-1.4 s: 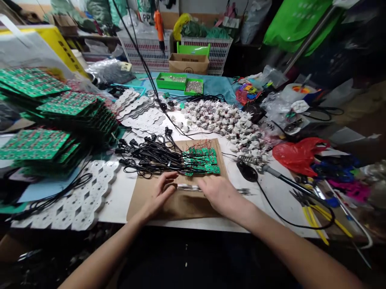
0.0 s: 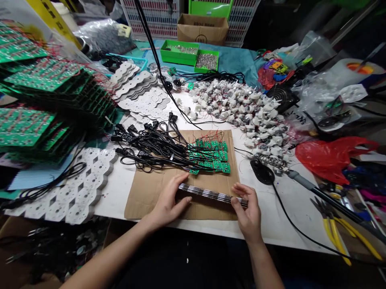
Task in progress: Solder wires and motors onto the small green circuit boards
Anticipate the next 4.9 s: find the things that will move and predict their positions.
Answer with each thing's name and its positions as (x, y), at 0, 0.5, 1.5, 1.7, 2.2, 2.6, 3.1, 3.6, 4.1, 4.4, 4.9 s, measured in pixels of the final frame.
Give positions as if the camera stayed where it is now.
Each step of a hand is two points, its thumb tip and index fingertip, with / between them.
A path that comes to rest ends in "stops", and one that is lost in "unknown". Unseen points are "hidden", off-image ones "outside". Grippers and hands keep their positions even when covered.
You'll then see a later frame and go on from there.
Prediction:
stack of white board strips: (213, 195) (212, 195) (211, 194) (212, 195) (217, 197) (214, 247) outside (260, 242) (225, 197) (222, 195) (221, 198)
small stack of white octagonal boards: hidden hidden hidden hidden hidden hidden (233, 275) (250, 173) stops
left hand: (188, 196)/(189, 174) (185, 193)/(188, 176) (185, 191)/(186, 173) (182, 189)/(186, 182) (186, 187)/(185, 186) (202, 241)/(196, 241) (241, 271)/(227, 254) (255, 177)/(246, 170) (199, 177)/(213, 172) (201, 193)/(204, 182) (207, 195)/(205, 191)
right hand: (233, 194)/(236, 184) (205, 202)/(199, 193) (196, 192)/(196, 185) (195, 190)/(197, 186) (196, 188)/(199, 191) (204, 244)/(206, 236) outside/(244, 272) (228, 227)/(231, 231) (197, 191)/(204, 189) (210, 199)/(217, 182) (222, 201)/(223, 203)

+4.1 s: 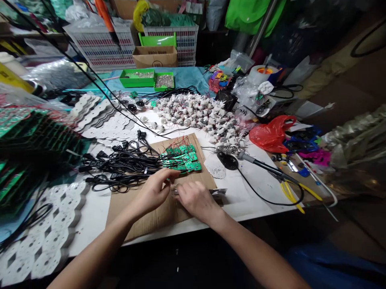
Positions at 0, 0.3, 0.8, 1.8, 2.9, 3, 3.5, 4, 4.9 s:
stack of white board strips: (200, 193) (197, 192) (196, 195) (232, 220) (206, 200) (205, 194) (220, 247) (222, 229) (232, 223)
left hand: (171, 181)/(182, 173) (179, 196)/(180, 185) (183, 196)/(182, 193) (214, 185)/(209, 180) (197, 197)/(195, 198) (195, 195)/(194, 197) (210, 262)/(195, 259) (219, 239)/(203, 241) (224, 192)/(230, 185)
right hand: (175, 196)/(180, 191) (189, 199)/(190, 181) (198, 197)/(199, 198) (229, 216)/(229, 218) (211, 198)/(214, 200) (212, 196)/(214, 199) (225, 260)/(229, 241) (224, 231)/(234, 234) (224, 218)/(232, 223)

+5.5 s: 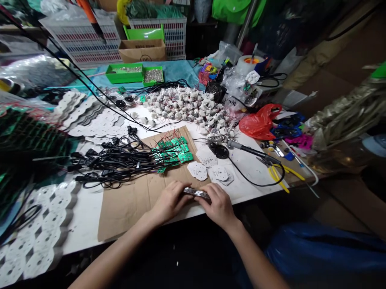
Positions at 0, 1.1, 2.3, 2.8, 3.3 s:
stack of white board strips: (197, 194) (209, 228) (240, 245) (250, 164) (234, 162)
small stack of white octagonal boards: hidden hidden (214, 233) (225, 195) (221, 192)
left hand: (189, 194)/(191, 189) (209, 234)/(195, 236) (215, 224)/(214, 227) (230, 198)/(226, 187) (225, 195)/(223, 186)
right hand: (197, 194)/(201, 191) (212, 226)/(214, 228) (238, 214)/(222, 228) (243, 157)/(244, 159) (230, 161)/(233, 154)

